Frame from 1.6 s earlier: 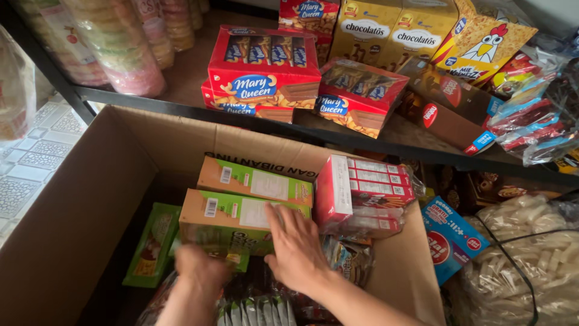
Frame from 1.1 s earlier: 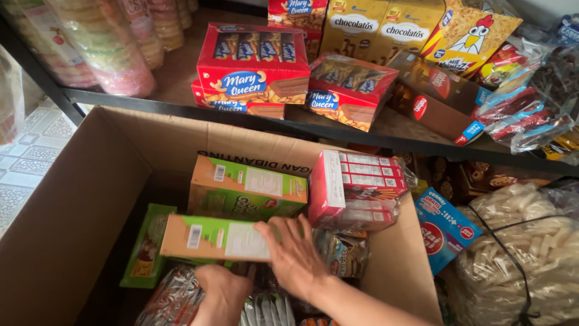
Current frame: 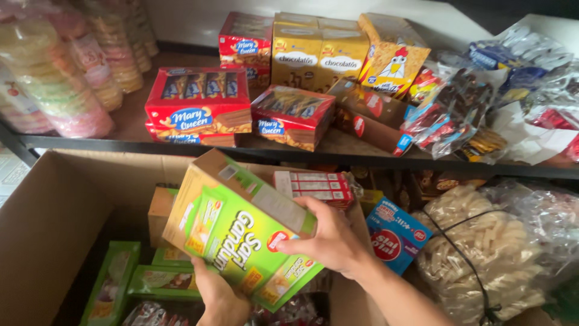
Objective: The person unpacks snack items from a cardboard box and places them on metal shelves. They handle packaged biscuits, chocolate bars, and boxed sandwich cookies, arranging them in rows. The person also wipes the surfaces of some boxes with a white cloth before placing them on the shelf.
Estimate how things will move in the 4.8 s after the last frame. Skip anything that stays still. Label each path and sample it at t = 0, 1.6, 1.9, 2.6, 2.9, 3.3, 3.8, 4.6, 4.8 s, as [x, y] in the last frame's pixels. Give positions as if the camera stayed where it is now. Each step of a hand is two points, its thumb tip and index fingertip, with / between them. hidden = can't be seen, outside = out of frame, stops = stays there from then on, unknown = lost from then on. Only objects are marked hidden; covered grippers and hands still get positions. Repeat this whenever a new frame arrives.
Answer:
green Sari Gandum biscuit box: [242, 234] [343, 177] [444, 161] [510, 169] [519, 168] [492, 172] [448, 179] [398, 206] [355, 194]
white wiping cloth: hidden hidden hidden outside outside [475, 120] [472, 118] [418, 129] [354, 178]
left hand: [198, 255]/[228, 237] [295, 181]/[310, 170] [380, 157]/[391, 149] [450, 154]/[457, 162] [458, 154]/[445, 176] [450, 150]/[428, 172] [409, 153]/[384, 164] [356, 187]/[335, 197] [321, 179]/[307, 196]

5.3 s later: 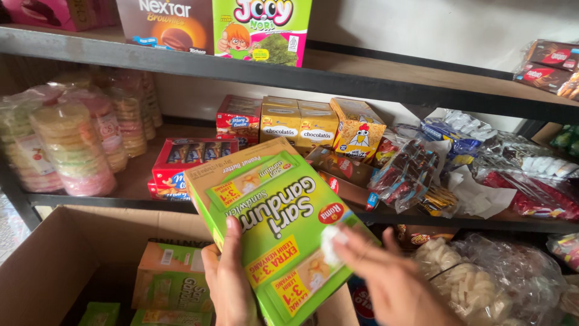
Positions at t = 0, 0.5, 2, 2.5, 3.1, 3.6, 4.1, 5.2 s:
green Sari Gandum biscuit box: [276, 226] [262, 226] [237, 205] [234, 211] [243, 212] [281, 216] [279, 212] [245, 254]
white wiping cloth: [332, 245] [247, 285] [236, 158] [219, 179] [257, 150] hidden hidden [337, 180]
left hand: [231, 221]/[237, 233] [211, 226]/[223, 240] [179, 243]/[215, 230] [183, 250]/[214, 233] [184, 250]/[221, 239] [220, 248]/[259, 232] [205, 236]/[259, 230] [186, 222]/[192, 235]
right hand: [370, 271]/[336, 243] [282, 300]/[259, 279] [272, 180]/[242, 165] [262, 206]/[225, 183] [292, 171]/[266, 157] [313, 176]/[299, 166] [314, 225]/[295, 202] [340, 166]/[326, 163]

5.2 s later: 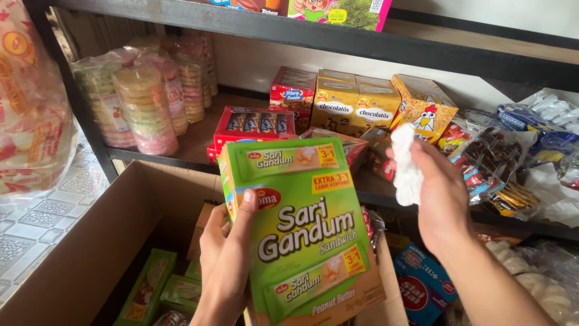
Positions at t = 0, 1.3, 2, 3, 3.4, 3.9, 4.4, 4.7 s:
green Sari Gandum biscuit box: [303, 231] [305, 222] [260, 204] [252, 201] [257, 216] [259, 219] [237, 209] [198, 164]
white wiping cloth: [406, 166] [256, 150] [288, 188] [261, 243] [365, 172] [274, 94] [282, 180] [331, 209]
left hand: [249, 191]/[251, 205] [240, 177]/[257, 181] [188, 161]/[221, 162] [168, 174]/[207, 161] [172, 186]/[212, 181] [198, 203]/[243, 197] [159, 198]/[203, 186] [96, 138]/[145, 133]
right hand: [413, 150]/[395, 145] [295, 193]/[261, 155] [337, 218]/[292, 195] [306, 282]/[271, 251] [378, 187]/[361, 152] [303, 120]/[272, 92] [333, 217]/[290, 186] [347, 213]/[322, 198]

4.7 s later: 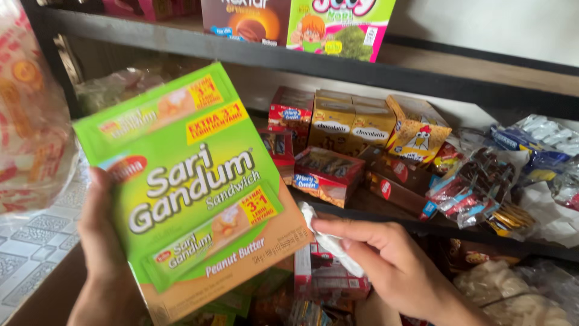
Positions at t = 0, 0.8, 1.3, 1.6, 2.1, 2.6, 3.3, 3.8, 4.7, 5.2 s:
green Sari Gandum biscuit box: [194, 190] [192, 63] [299, 89] [370, 103] [434, 64] [401, 108] [353, 115] outside outside outside
white wiping cloth: [327, 237] [320, 101] [394, 131] [435, 162] [476, 144] [443, 173] [403, 175] [487, 63] [521, 30] [475, 29]
left hand: [93, 168]/[143, 160] [98, 21]/[105, 3] [218, 64]/[217, 24] [308, 79]/[299, 33] [350, 24]/[345, 6] [318, 97]/[295, 93] [268, 111]/[245, 108] [326, 15]/outside [382, 18]/outside [377, 31]/outside
right hand: [344, 241]/[318, 225] [307, 103]/[315, 67] [365, 135]/[355, 97] [401, 155]/[379, 123] [454, 109]/[450, 72] [421, 138]/[424, 106] [379, 142]/[378, 111] [448, 28]/outside [499, 9]/outside [450, 17]/outside

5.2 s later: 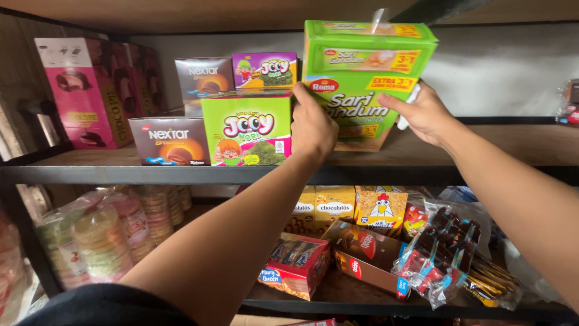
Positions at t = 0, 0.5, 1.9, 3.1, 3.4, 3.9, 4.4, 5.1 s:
green Sari Gandum biscuit box: [362, 86] [351, 90] [359, 89] [364, 76] [275, 94] [30, 108] outside [21, 91]
white wiping cloth: [409, 104] [397, 103] [420, 95] [485, 49] [422, 67] [263, 76] [153, 65] [125, 83]
left hand: [320, 120]/[302, 89] [330, 124]/[293, 85] [352, 104]/[304, 63] [356, 76]/[307, 19] [309, 71]/[260, 26] [156, 72]/[111, 39] [50, 45]/[3, 1] [125, 129]/[27, 78]
right hand: [383, 98]/[383, 82] [371, 92]/[375, 88] [382, 94]/[396, 64] [415, 48]/[415, 33] [361, 60]/[360, 49] [198, 69]/[212, 64] [91, 49]/[145, 43] [96, 83]/[126, 66]

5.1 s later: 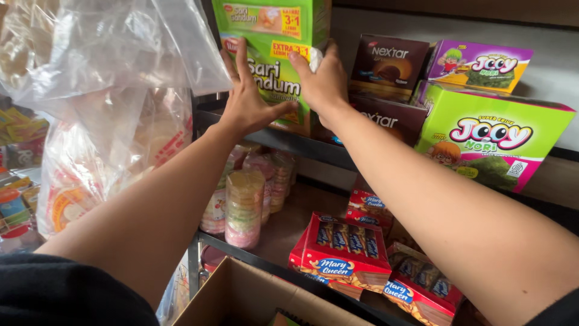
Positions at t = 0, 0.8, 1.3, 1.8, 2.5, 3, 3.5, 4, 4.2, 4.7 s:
green Sari Gandum biscuit box: [271, 59] [304, 69] [310, 70] [312, 78] [322, 82] stops
white wiping cloth: [315, 60] [337, 106] [380, 128] [368, 149] [440, 133] [423, 143] [410, 143] [412, 103] [412, 104] [412, 97]
left hand: [294, 108]/[233, 39] [319, 129]/[301, 78] [324, 121]/[308, 101] [326, 94]/[297, 56] [362, 108]/[364, 115] [380, 96]/[394, 112] [371, 98]/[387, 114] [379, 106]/[382, 113] [382, 102]/[386, 111] [382, 95]/[385, 109]
right hand: [293, 56]/[319, 42] [323, 95]/[320, 87] [369, 110]/[368, 103] [361, 131]/[358, 121] [429, 119]/[435, 104] [410, 126]/[421, 106] [401, 125]/[414, 104] [405, 98]/[411, 71] [405, 98]/[410, 72] [411, 95]/[422, 82]

